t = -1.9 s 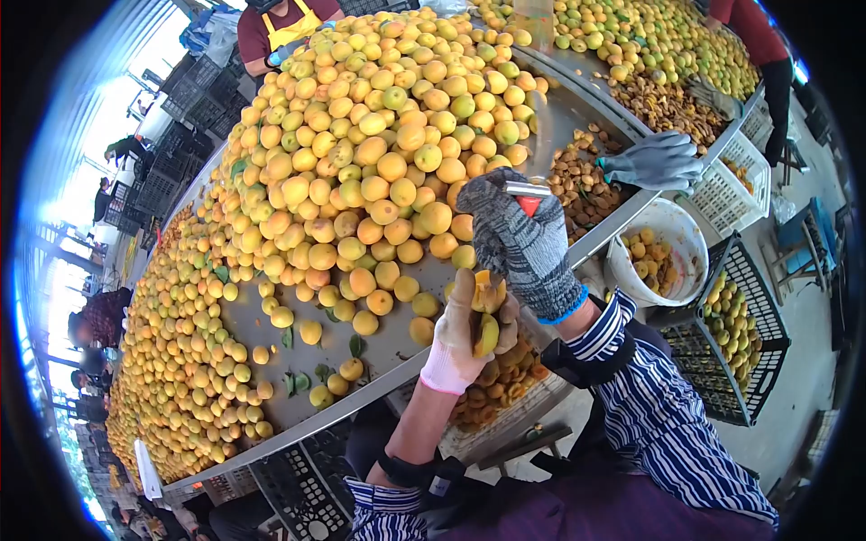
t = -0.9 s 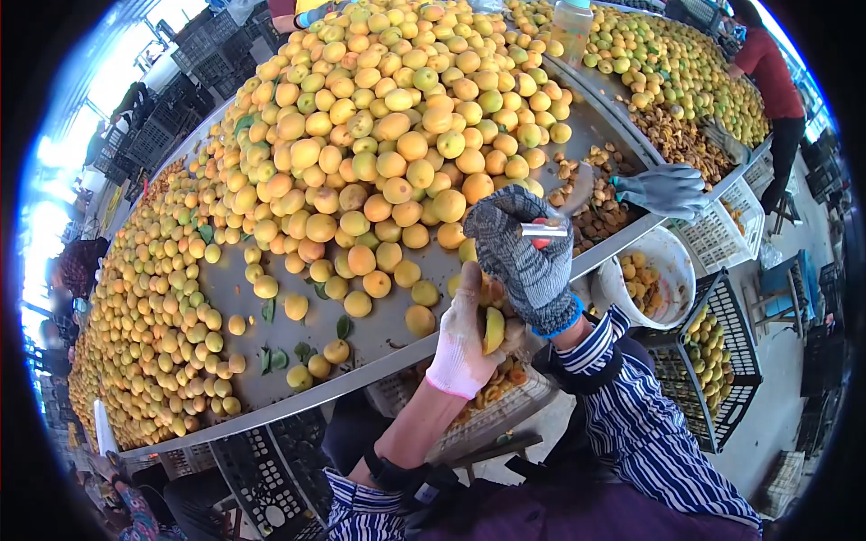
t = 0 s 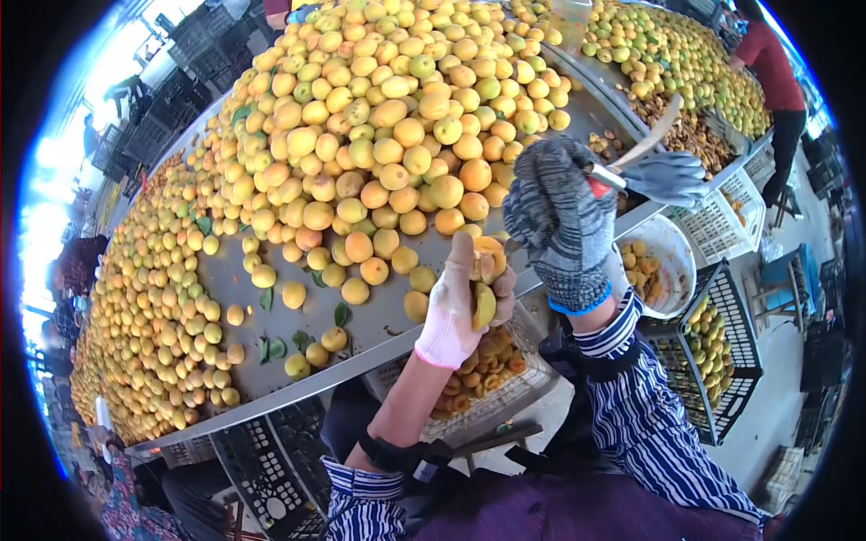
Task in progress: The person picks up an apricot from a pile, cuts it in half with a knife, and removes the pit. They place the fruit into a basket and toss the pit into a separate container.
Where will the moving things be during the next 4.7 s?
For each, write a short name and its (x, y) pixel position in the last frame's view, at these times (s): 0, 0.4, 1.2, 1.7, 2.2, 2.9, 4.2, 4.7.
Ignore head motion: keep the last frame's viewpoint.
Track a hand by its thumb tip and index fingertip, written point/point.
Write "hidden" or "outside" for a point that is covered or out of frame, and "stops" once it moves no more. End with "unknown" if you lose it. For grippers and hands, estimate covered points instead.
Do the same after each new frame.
curved knife with red handle: (608, 176) (597, 184) (570, 159) (559, 174) (505, 245) (478, 279) (589, 206) (542, 213)
split yellow-green apricot: (486, 277) (494, 286) (504, 297) (511, 298) (476, 281) (458, 273) hidden hidden
left hand: (457, 234)/(500, 261) (467, 243)/(511, 273) (494, 266)/(503, 268) (505, 263)/(510, 265) (467, 241)/(484, 248) (438, 234)/(462, 245) (343, 319)/(341, 306) (330, 353)/(329, 326)
right hand: (556, 150)/(545, 150) (537, 161)/(526, 158) (531, 153)/(521, 171) (529, 163)/(531, 183) (488, 268)/(485, 230) (478, 284)/(478, 260) (590, 146)/(586, 161) (539, 162)/(521, 157)

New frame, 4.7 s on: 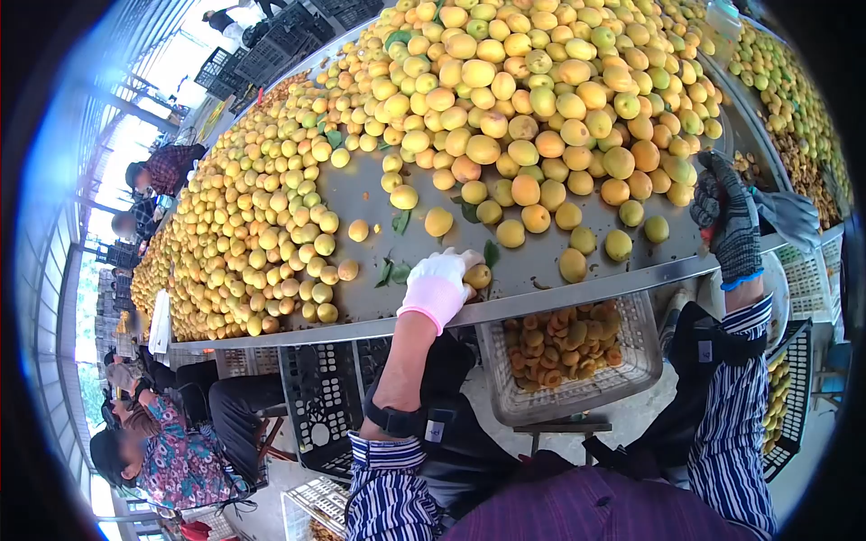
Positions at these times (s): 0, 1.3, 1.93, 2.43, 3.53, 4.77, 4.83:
curved knife with red handle: (712, 210) (814, 202) (814, 201) (788, 194) (764, 196) (654, 210) (658, 210)
small yellow apricot: (476, 276) (715, 250) (681, 234) hidden (478, 374) (632, 213) (637, 213)
left hand: (469, 290)/(475, 262) (698, 268)/(702, 225) (667, 257)/(665, 213) (736, 299)/(737, 268) (461, 350)/(493, 322) (633, 242)/(619, 198) (637, 238)/(625, 199)
right hand: (720, 162)/(702, 152) (810, 196)/(799, 185) (812, 197)/(800, 188) (789, 209)/(769, 191) (764, 186)/(748, 178) (650, 215)/(642, 246) (654, 218)/(642, 244)

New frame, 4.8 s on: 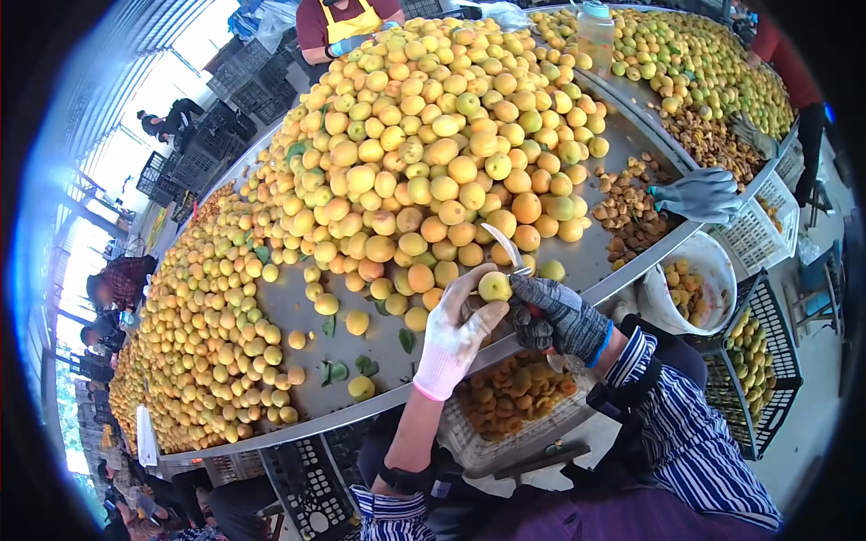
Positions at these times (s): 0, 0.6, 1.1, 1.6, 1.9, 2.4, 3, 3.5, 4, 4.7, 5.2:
curved knife with red handle: (522, 272) (525, 294) (525, 298) (517, 297) (518, 298) (530, 289) (515, 284) (514, 282) (541, 345) (621, 217) (564, 270)
small yellow apricot: (494, 287) (456, 266) (461, 271) (478, 271) (488, 267) (513, 270) (503, 269) (494, 275) (421, 275) (537, 335) (538, 344)
left hand: (501, 307)/(487, 274) (467, 284)/(449, 250) (471, 283)/(454, 257) (470, 270)/(478, 276) (471, 259)/(492, 274) (520, 269)/(512, 268) (498, 268)/(498, 265) (488, 272)/(490, 268) (391, 266)/(433, 256) (515, 299)/(559, 323) (526, 322)/(536, 326)
right hand: (518, 281)/(516, 306) (527, 310)/(529, 304) (524, 315)/(533, 308) (516, 316)/(523, 305) (515, 314)/(524, 302) (529, 309)/(534, 255) (513, 298)/(515, 260) (520, 284)/(512, 265) (542, 346)/(522, 339) (576, 220)/(542, 205) (526, 279)/(502, 269)

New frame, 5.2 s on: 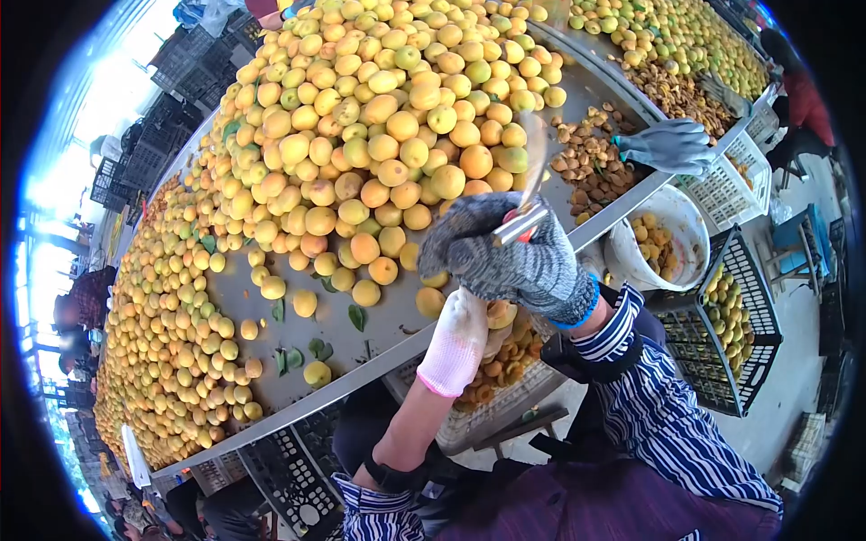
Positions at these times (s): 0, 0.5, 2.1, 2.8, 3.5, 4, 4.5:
curved knife with red handle: (518, 223) (517, 172) (480, 245) (625, 121) (525, 185) (448, 255) (468, 251)
greenish-yellow apricot: (317, 375) (317, 375) (317, 375) (317, 375) (323, 363) (363, 287) (430, 269)
left hand: (481, 289)/(494, 291) (492, 285)/(497, 271) (446, 262)/(455, 248) (475, 372)/(466, 360) (322, 358)/(308, 372) (369, 312)/(354, 271) (405, 253)/(419, 249)
right hand: (469, 239)/(439, 228) (489, 178)/(471, 187) (455, 272)/(456, 237) (617, 121)/(619, 110) (538, 170)/(520, 177) (443, 275)/(435, 269) (451, 285)/(449, 254)

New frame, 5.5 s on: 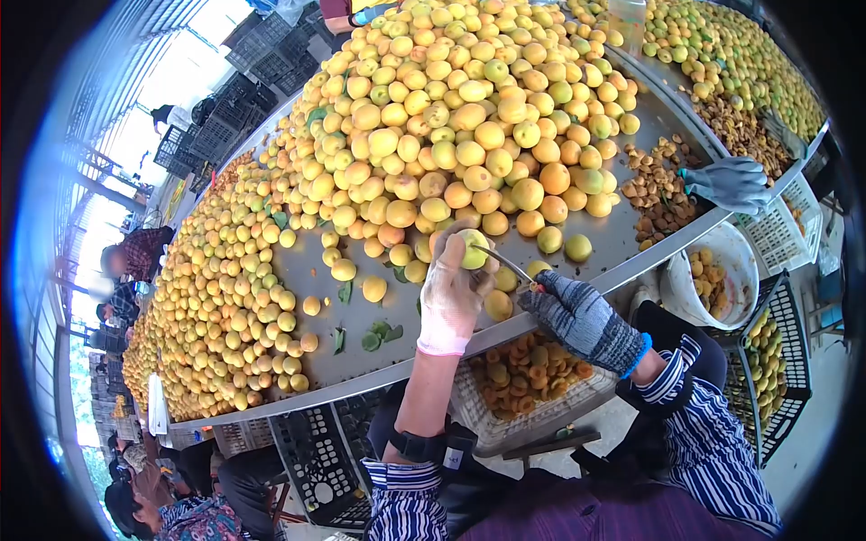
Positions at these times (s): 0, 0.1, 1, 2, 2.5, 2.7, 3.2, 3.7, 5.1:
curved knife with red handle: (530, 283) (531, 283) (534, 277) (536, 273) (538, 261) (531, 265) (532, 268) (529, 268) (523, 269)
greenish-yellow apricot: (470, 249) (470, 250) (500, 245) (517, 240) (513, 232) (510, 237) (514, 241) (508, 247) (504, 248)
left hand: (451, 238)/(471, 226) (454, 238)/(469, 226) (465, 231)/(504, 238) (490, 210)/(520, 235) (512, 223)/(505, 229) (499, 217)/(505, 236) (496, 228)/(512, 245) (519, 243)/(499, 238) (514, 245)/(492, 237)
right hand: (530, 300)/(533, 295) (531, 303)/(536, 295) (533, 296)/(534, 288) (532, 289)/(542, 282) (532, 273)/(540, 266) (522, 277)/(531, 274) (525, 284)/(535, 278) (522, 284)/(531, 270) (521, 287)/(524, 237)

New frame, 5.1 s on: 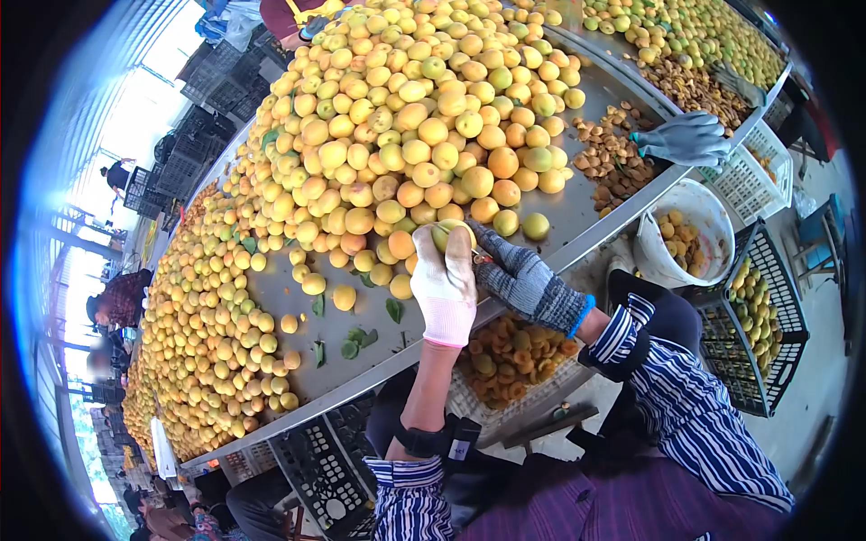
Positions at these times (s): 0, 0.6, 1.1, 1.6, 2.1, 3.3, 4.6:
curved knife with red handle: (475, 254) (476, 259) (498, 216) (486, 240) (480, 253) (473, 259) hidden
left hand: (459, 231)/(439, 228) (454, 245)/(439, 232) (445, 255)/(455, 242) (419, 221)/(452, 223) (411, 224)/(440, 237) (422, 235)/(432, 243) (441, 245)/(441, 234)
right hand: (475, 271)/(472, 223) (473, 274)/(465, 240) (487, 233)/(472, 222) (478, 258)/(472, 203) (483, 268)/(467, 217) (469, 278)/(467, 231) (478, 242)/(466, 244)

